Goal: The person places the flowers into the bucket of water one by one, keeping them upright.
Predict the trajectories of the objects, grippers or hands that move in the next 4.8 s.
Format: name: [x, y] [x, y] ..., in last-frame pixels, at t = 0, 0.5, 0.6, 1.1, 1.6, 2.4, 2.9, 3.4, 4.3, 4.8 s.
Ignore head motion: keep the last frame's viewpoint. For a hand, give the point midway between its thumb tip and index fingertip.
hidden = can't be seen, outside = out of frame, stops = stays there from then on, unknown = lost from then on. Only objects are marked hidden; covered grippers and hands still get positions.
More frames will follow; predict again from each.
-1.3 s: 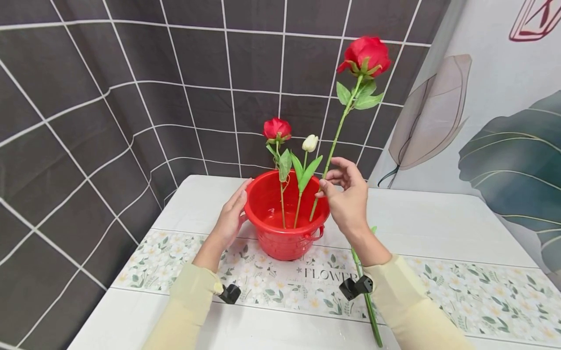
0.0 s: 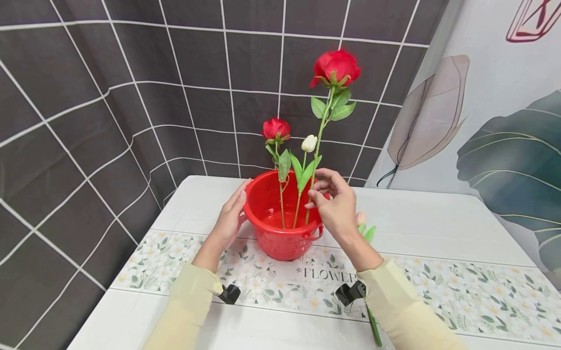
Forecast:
red rose: [323, 123] [309, 169] [313, 176] stops
right hand: [315, 182] [310, 194] [312, 193] [328, 191] [353, 205] [369, 233] [375, 258] [375, 276] [374, 285] [375, 285]

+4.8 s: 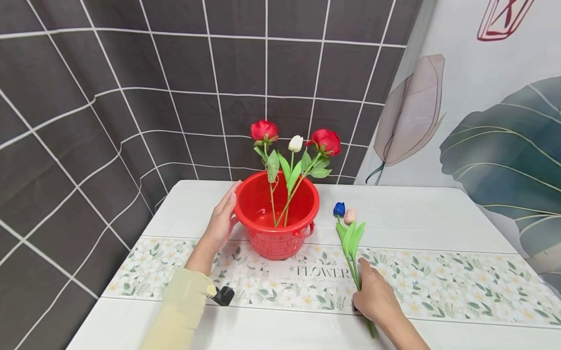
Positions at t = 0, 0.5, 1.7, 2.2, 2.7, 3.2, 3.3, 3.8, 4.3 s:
blue tulip: [350, 262] [351, 261] [348, 254] [349, 246] [350, 235] [352, 222] [352, 219] [352, 205] [350, 194]
right hand: [366, 279] [368, 278] [364, 275] [358, 265] [359, 257] [361, 249] [361, 247] [358, 235] [354, 225]

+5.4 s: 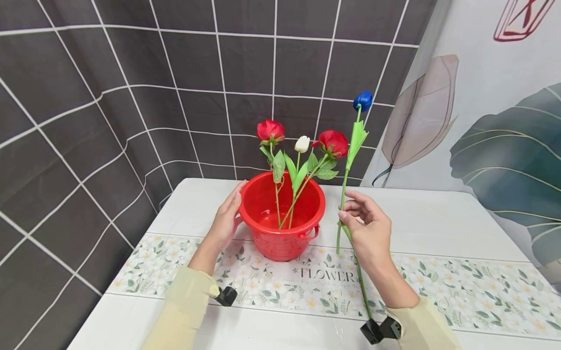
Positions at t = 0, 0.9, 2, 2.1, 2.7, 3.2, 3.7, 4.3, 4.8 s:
blue tulip: [347, 170] [339, 153] [330, 145] [330, 146] [311, 151] [287, 184] stops
right hand: [347, 203] [336, 184] [323, 175] [322, 176] [309, 185] [299, 201] [319, 197] [341, 214] [352, 219]

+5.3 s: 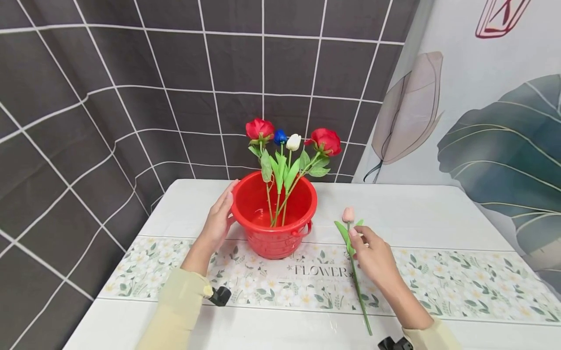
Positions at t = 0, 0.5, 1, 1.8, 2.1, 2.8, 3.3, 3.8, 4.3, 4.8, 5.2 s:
pale pink tulip: [353, 266] [353, 266] [353, 266] [352, 267] [354, 267] [351, 266] [351, 247] [352, 217] [346, 200] [342, 182] [335, 165]
right hand: [356, 229] [359, 249] [359, 264] [359, 277] [361, 278] [357, 275] [356, 258] [354, 233] [348, 216] [342, 202] [333, 188]

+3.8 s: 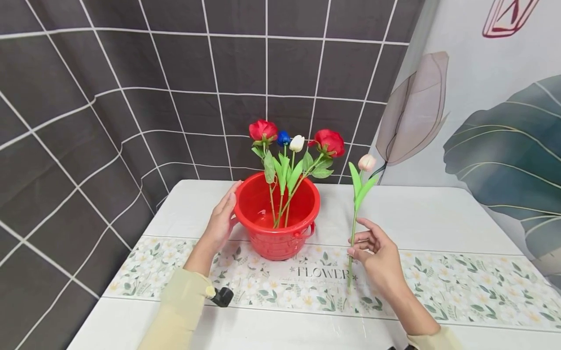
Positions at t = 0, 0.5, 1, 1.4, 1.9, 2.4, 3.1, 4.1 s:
pale pink tulip: [355, 219] [349, 202] [345, 184] [338, 166] [330, 154] [323, 149] [307, 156] [292, 192]
right hand: [357, 235] [351, 218] [345, 203] [336, 190] [326, 176] [318, 170] [306, 180] [325, 197]

